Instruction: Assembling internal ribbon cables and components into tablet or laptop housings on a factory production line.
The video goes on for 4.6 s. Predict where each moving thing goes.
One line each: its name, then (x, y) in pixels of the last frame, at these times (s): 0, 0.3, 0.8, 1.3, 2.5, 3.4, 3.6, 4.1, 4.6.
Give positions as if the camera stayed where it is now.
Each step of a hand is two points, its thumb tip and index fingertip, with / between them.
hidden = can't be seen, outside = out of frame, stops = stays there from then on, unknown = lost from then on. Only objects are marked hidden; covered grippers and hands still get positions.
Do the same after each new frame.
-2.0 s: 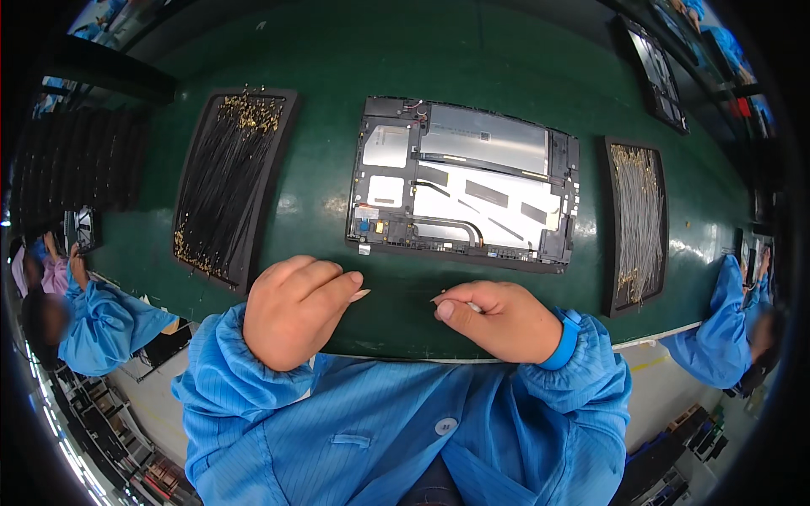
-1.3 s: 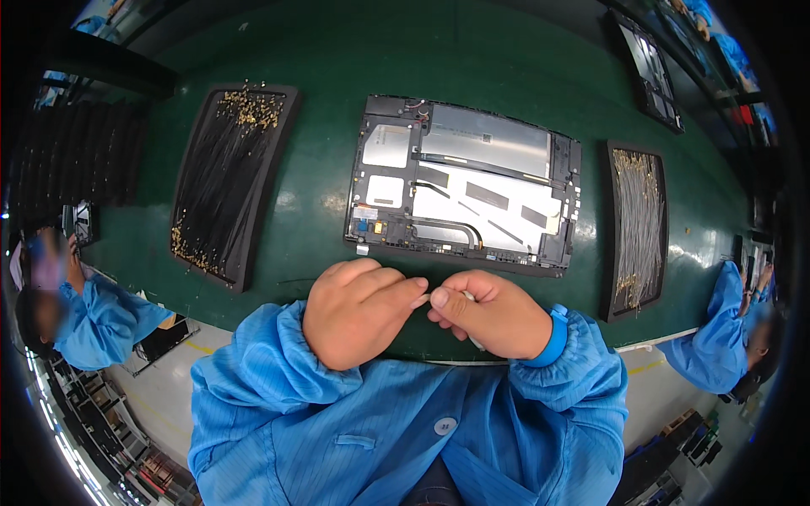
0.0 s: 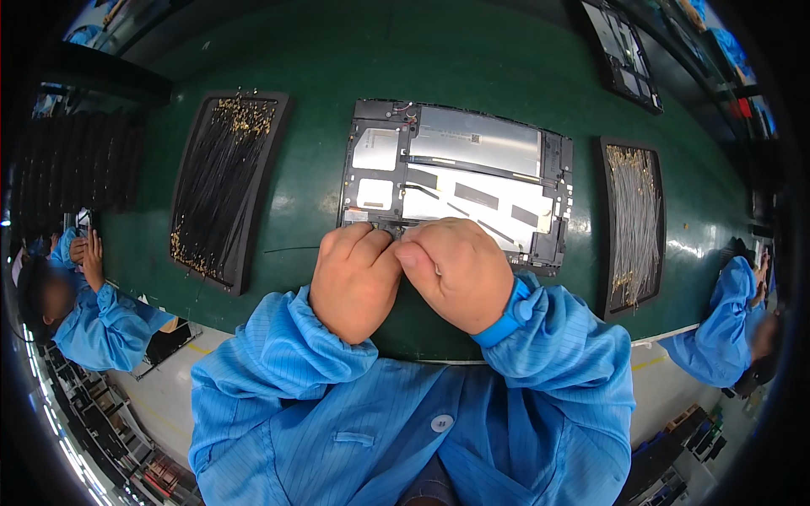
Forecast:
white wrapped pressing tool: (451, 235) (447, 230) (460, 224) (425, 209) hidden (553, 269) (549, 263) stops
thin black antenna cable: (304, 248) (442, 141) stops
thin gray antenna cable: hidden hidden hidden hidden (650, 285) (431, 200) (432, 200) (392, 223) (395, 221)
left hand: (394, 266)/(403, 245) (388, 272)/(382, 258) (371, 283)/(379, 278) (395, 264)/(403, 275) (377, 294)/(389, 285) (478, 260)/(487, 251) stops
right hand: (400, 255)/(410, 247) (453, 200)/(445, 199) (497, 180)/(475, 169) (404, 213)/(401, 197) (654, 301)/(651, 302) (591, 245)/(574, 225) (584, 256)/(578, 230) (583, 256)/(575, 229) (568, 260)/(573, 230)

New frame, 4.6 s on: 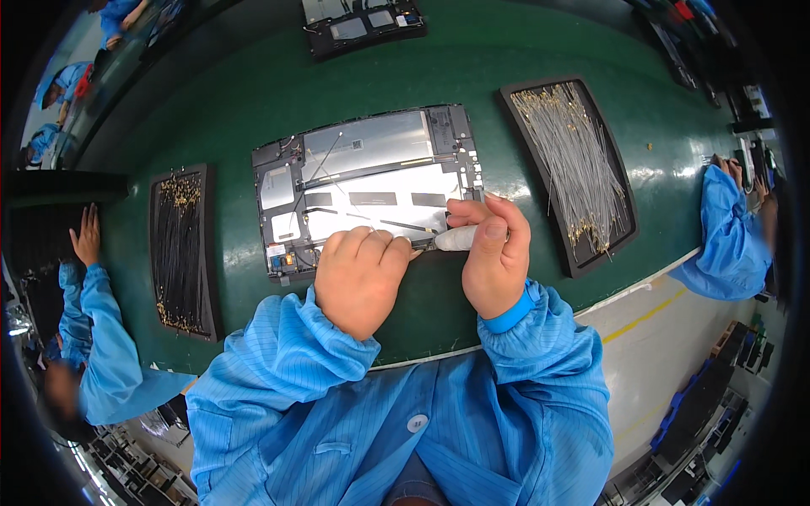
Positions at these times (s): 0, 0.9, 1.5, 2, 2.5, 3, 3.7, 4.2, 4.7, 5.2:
open tablet housing on foam pad: (368, 192) (368, 192) (373, 213) (345, 161) (395, 48) (363, 1) stops
open tablet housing on foam pad: (362, 20) (362, 20) (362, 20) (362, 20) (362, 20) (362, 20) (221, 4) (365, 218) (359, 212) (359, 212)
white wrapped pressing tool: (457, 239) (445, 255) (518, 282) (497, 229) (470, 230) (445, 231) (436, 233) hidden hidden hidden
thin black antenna cable: (321, 161) (321, 161) (306, 136) (294, 116) hidden hidden hidden hidden hidden hidden
thin gray antenna cable: (310, 245) (343, 216) (297, 220) (261, 167) hidden hidden hidden hidden hidden hidden
left hand: (401, 259)/(405, 245) (399, 266)/(402, 248) (263, 234)/(286, 237) (208, 210)/(241, 192) (299, 66)/(316, 58) (247, 69)/(264, 99) (171, 90)/(186, 77) (273, 204)/(281, 199) (184, 229)/(181, 233) (177, 229)/(174, 232)
right hand: (482, 230)/(484, 197) (407, 249)/(415, 232) (492, 220)/(481, 227) (486, 156)/(457, 165) (439, 203)/(442, 194) (419, 223)/(424, 207) (410, 223)/(417, 211) (360, 369)/(353, 353) (354, 335)/(350, 318) (351, 303)/(353, 290)

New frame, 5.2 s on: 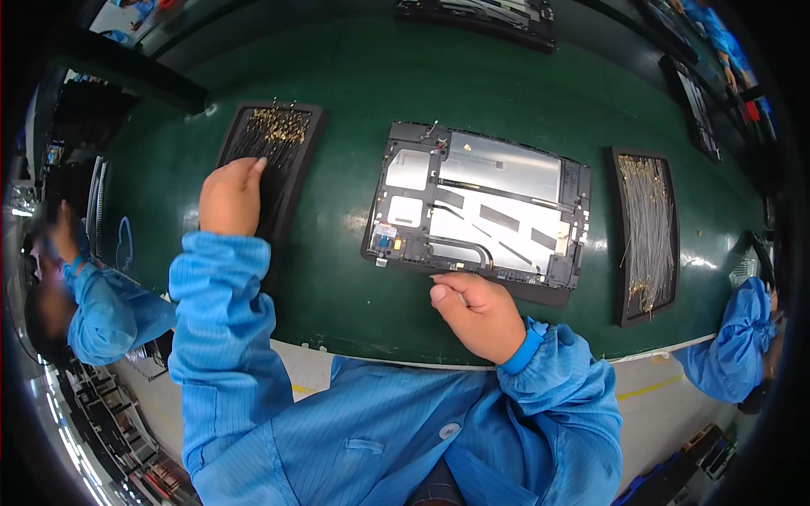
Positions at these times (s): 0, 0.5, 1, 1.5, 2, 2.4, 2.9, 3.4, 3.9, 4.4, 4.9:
white wrapped pressing tool: hidden hidden (474, 329) (476, 330) (502, 297) (490, 264) (481, 260) (471, 263) (476, 261) (473, 262) (473, 248)
thin black antenna cable: (270, 152) (339, 200) (434, 267) (333, 274) (331, 267) (331, 271) (331, 269) (331, 268) (331, 267) (331, 265) (499, 178)
left hand: (257, 162)/(249, 164) (363, 240)/(369, 226) (404, 281)/(415, 266) (429, 295)/(438, 280) (421, 275)/(431, 260) stops
right hand: (437, 295)/(435, 283) (443, 283)/(433, 270) (452, 283)/(440, 282) (460, 282)/(446, 293) (511, 241)/(499, 224) (522, 247)/(523, 218) (504, 254)/(508, 233) (492, 253)/(494, 232) (493, 254)/(494, 238) (490, 249)/(486, 240) (493, 221)/(484, 211)

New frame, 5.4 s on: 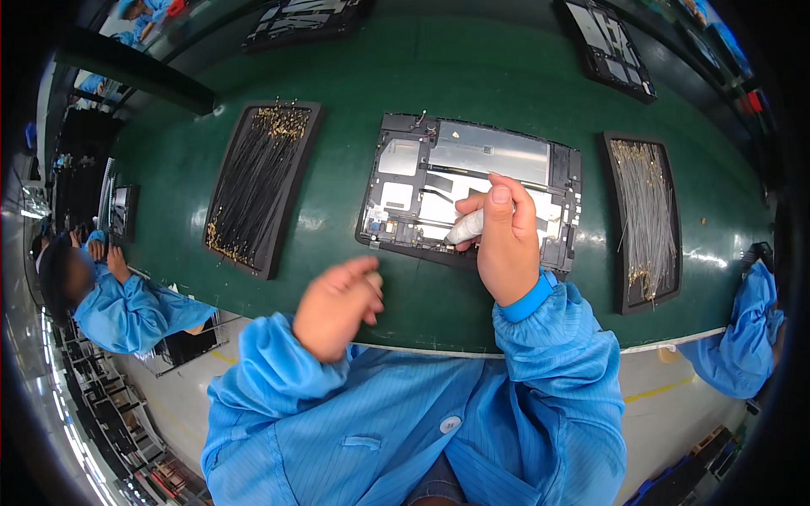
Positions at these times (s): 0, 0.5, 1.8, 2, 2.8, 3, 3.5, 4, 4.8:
white wrapped pressing tool: (467, 226) (412, 205) (538, 347) (538, 327) (553, 263) stops
thin gray antenna cable: hidden hidden (461, 306) (443, 280) (439, 195) (441, 196) (438, 190) (437, 189) (446, 188)
left hand: (369, 278)/(369, 263) (393, 270)/(395, 263) (457, 350)/(479, 323) (478, 328)/(494, 309) (493, 265)/(500, 251) (492, 265)/(499, 251) (493, 265)/(500, 250) stops
right hand: (496, 192)/(483, 177) (405, 211)/(406, 195) (522, 347)/(520, 339) (513, 326)/(508, 327) (576, 262)/(583, 242) (577, 265)/(578, 240) (580, 265)/(580, 240) (575, 262)/(580, 239) (566, 255)/(572, 239)

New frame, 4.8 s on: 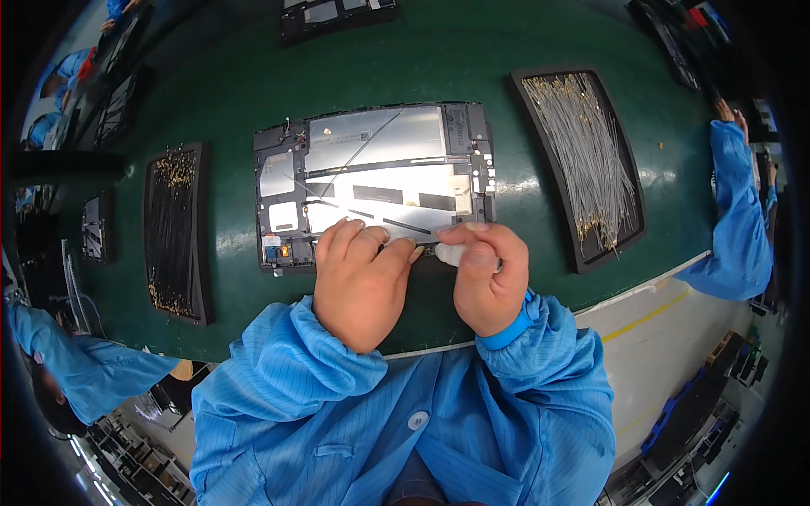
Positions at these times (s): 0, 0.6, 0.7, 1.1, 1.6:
open tablet housing on foam pad: (375, 187) (375, 187) (371, 198) (274, 119) (158, 77)
white wrapped pressing tool: (451, 254) (515, 288) (523, 292) (338, 268) hidden
left hand: (403, 260)/(404, 244) (260, 235)/(256, 226) (260, 235)/(271, 233) (211, 215)/(257, 194) (143, 108)/(160, 96)
right hand: (466, 249)/(475, 223) (518, 202)/(516, 192) (493, 228)/(489, 230) (305, 173)/(301, 216) (337, 240)/(348, 236)

